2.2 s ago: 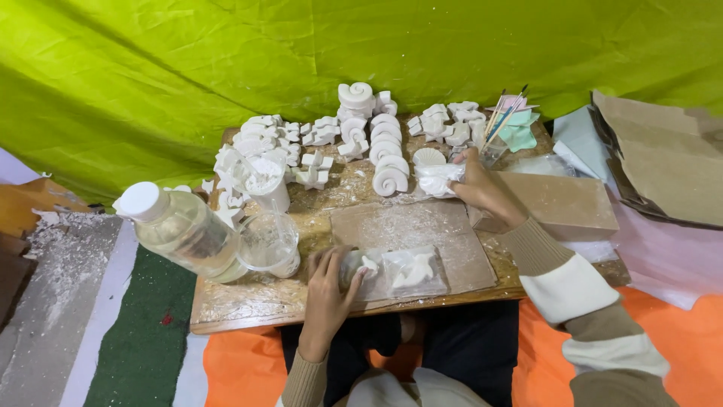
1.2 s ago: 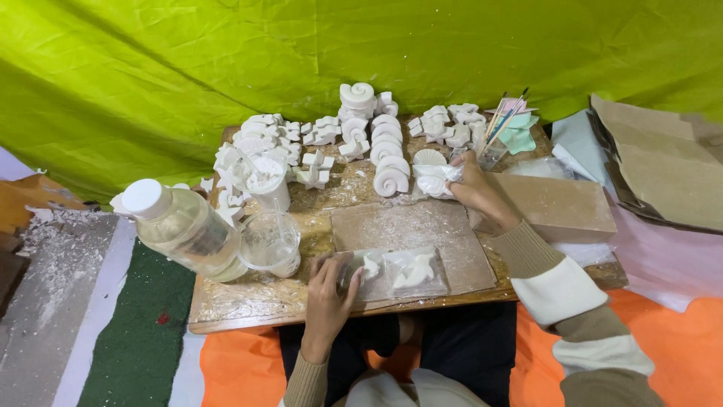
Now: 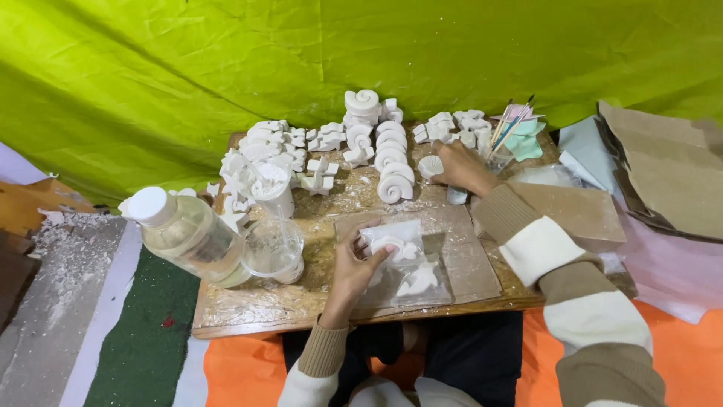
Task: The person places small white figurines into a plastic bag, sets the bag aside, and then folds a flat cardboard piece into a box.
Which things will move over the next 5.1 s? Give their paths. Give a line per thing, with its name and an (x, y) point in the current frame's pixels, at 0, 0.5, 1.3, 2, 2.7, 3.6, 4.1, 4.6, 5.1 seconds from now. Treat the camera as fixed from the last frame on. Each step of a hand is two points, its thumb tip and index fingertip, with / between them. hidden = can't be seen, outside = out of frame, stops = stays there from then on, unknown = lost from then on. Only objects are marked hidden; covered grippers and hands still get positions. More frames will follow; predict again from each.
small clear plastic bag with white figurines: (393, 243) (390, 247) (389, 246) (390, 245) (384, 237) (353, 193) (403, 175) (432, 169) (437, 170)
left hand: (393, 247)/(375, 218) (392, 253)/(376, 224) (387, 248)/(371, 223) (384, 249)/(370, 229) (385, 247)/(373, 229) (358, 244)/(337, 230) (366, 249)/(352, 232) stops
right hand: (434, 179)/(435, 151) (433, 171)/(429, 150) (424, 184)/(419, 183) (389, 190)/(386, 187) (396, 243)/(387, 219) (361, 200)/(361, 186) (410, 174)/(411, 159) (436, 177)/(441, 162) (452, 168)/(456, 140)

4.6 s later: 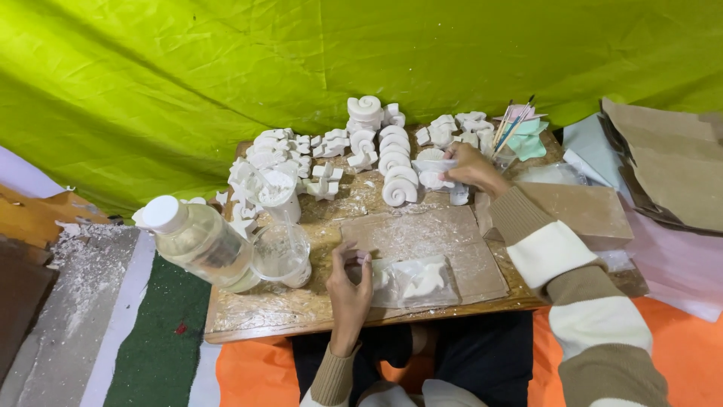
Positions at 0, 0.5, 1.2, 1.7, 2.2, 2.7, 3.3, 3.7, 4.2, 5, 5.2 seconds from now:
small clear plastic bag with white figurines: (425, 280) (425, 280) (424, 288) (435, 235) (440, 191) (436, 192) (443, 190) stops
small clear plastic bag with white figurines: (382, 279) (382, 279) (382, 279) (382, 279) (382, 279) (382, 279) (368, 286) (370, 285) (440, 213) (448, 212) (448, 212)
left hand: (370, 257)/(357, 241) (368, 259)/(356, 243) (370, 262)/(357, 246) (368, 260)/(356, 246) (355, 258)/(355, 247) (335, 263)/(346, 249) (330, 268)/(341, 248) (334, 272)/(346, 250) (342, 274)/(352, 258) (352, 270)/(353, 254) (354, 269)/(354, 254)
right hand: (439, 182)/(443, 166) (454, 173)/(456, 145) (433, 302)/(427, 269) (449, 256)/(448, 235) (447, 202)/(448, 181) (446, 197)/(446, 176) (374, 301)/(381, 273) (376, 302)/(378, 276) (446, 225)/(445, 203) (473, 237)/(474, 213) (486, 237)/(484, 228)

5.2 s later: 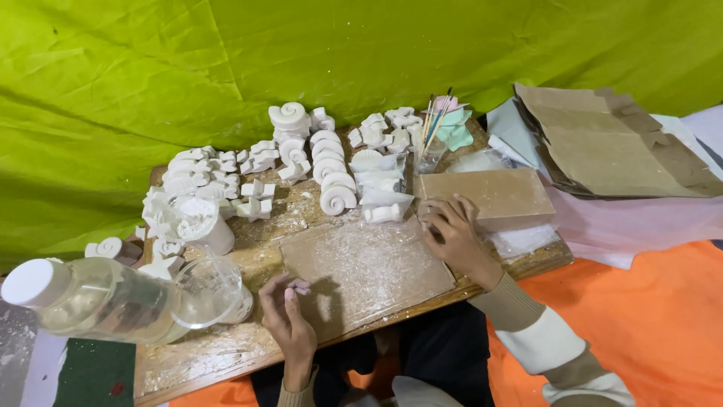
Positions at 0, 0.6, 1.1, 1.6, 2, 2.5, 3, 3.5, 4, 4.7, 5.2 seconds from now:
brown cardboard box blank: (601, 138) (601, 138) (601, 138) (601, 138) (601, 138) (623, 140) (627, 127) (715, 91) (509, 239) (378, 293) (361, 298)
left hand: (291, 289)/(289, 272) (302, 285)/(295, 269) (304, 285)/(295, 270) (306, 285)/(296, 269) (301, 288)/(291, 274) (443, 294)/(458, 288) (505, 270)/(514, 251) (498, 270)/(503, 250) (440, 246)/(469, 215) (308, 314)/(295, 282) (289, 326)/(275, 302)
right hand: (423, 230)/(420, 222) (424, 219)/(420, 204) (390, 224)/(386, 206) (393, 215)/(372, 178) (416, 218)/(410, 186) (580, 194)/(581, 193) (659, 159)/(659, 160) outside (572, 362)/(616, 390) outside (481, 238)/(478, 205)

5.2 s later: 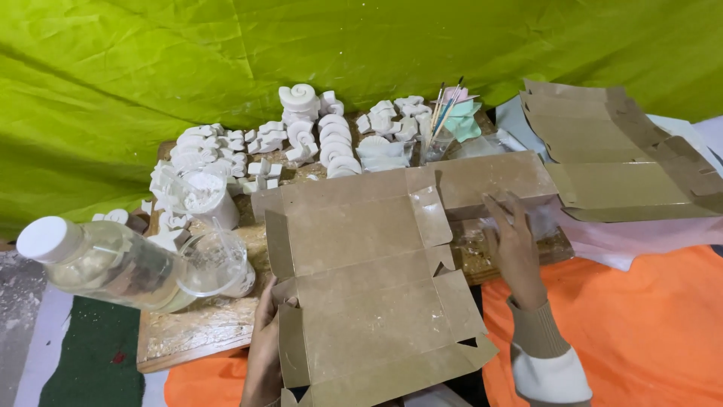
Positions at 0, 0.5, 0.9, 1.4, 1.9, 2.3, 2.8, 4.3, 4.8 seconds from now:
brown cardboard box blank: (367, 277) (363, 283) (362, 293) (364, 263) (359, 258) (352, 256) (353, 253) stops
left hand: (292, 303)/(278, 280) (286, 301)/(268, 276) (292, 316)/(264, 267) (302, 342)/(291, 330) (297, 318)/(278, 311) (308, 329)/(301, 299) (374, 315)/(365, 280) (359, 318)/(358, 309) (336, 324)/(336, 315)
right hand: (486, 229)/(485, 196) (466, 293)/(453, 253) (452, 326)/(435, 314) (450, 293)/(456, 293) (433, 279)/(459, 248) (421, 287)/(392, 267) (379, 304)/(376, 266) (371, 316)/(369, 309) (396, 304)/(396, 299)

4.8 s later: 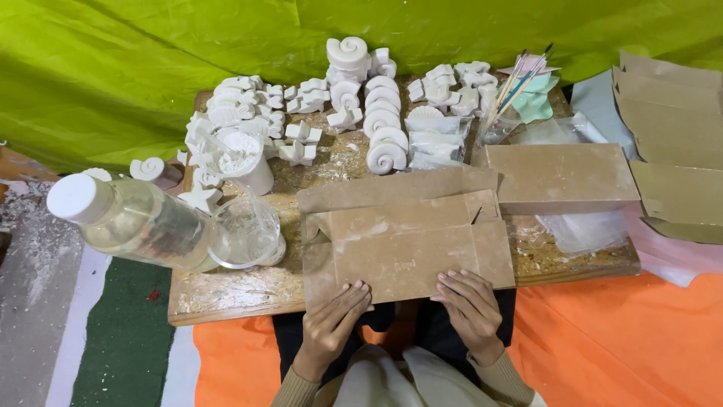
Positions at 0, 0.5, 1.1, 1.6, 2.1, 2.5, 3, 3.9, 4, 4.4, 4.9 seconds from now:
brown cardboard box blank: (403, 235) (402, 234) (400, 233) (405, 233) (404, 235) (408, 235) (405, 231) (406, 193) stops
left hand: (370, 305)/(371, 296) (367, 305)/(365, 297) (346, 303)/(336, 284) (392, 285)/(381, 241) (388, 302)/(382, 219) (383, 277)/(378, 233) (381, 282)/(377, 232) (377, 265)/(384, 242) (390, 276)/(386, 237) (394, 284)/(384, 243) (406, 296)/(392, 263)
right hand: (434, 291)/(436, 287) (443, 293)/(453, 278) (468, 286)/(474, 270) (422, 270)/(440, 220) (431, 281)/(432, 219) (455, 245)/(454, 219) (432, 176)/(431, 176) (449, 100)/(448, 104) (443, 124)/(438, 113) (416, 285)/(400, 262) (415, 293)/(399, 268)

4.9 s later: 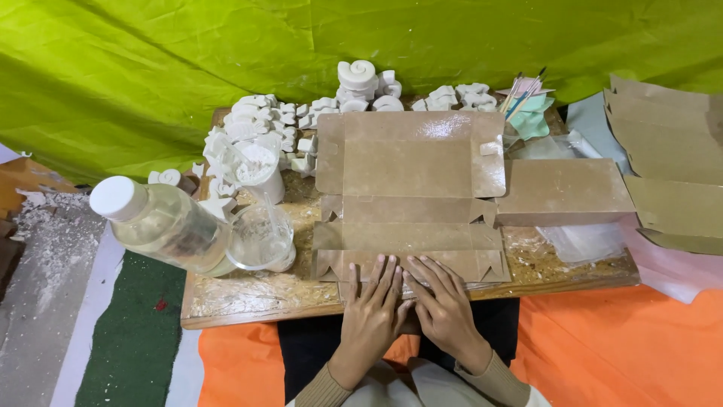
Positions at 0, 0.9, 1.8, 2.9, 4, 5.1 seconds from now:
brown cardboard box blank: (409, 199) (407, 198) (407, 196) (412, 240) (454, 203) (427, 206)
left hand: (411, 300)/(397, 268) (379, 297)/(363, 266) (376, 295)/(346, 261) (374, 298)/(381, 289) (376, 206)/(358, 160) (388, 213)/(416, 187)
right hand: (419, 298)/(405, 273) (446, 299)/(430, 272) (488, 246)/(485, 233) (501, 235)/(498, 214) (494, 299)/(499, 280) (430, 312)/(416, 311)

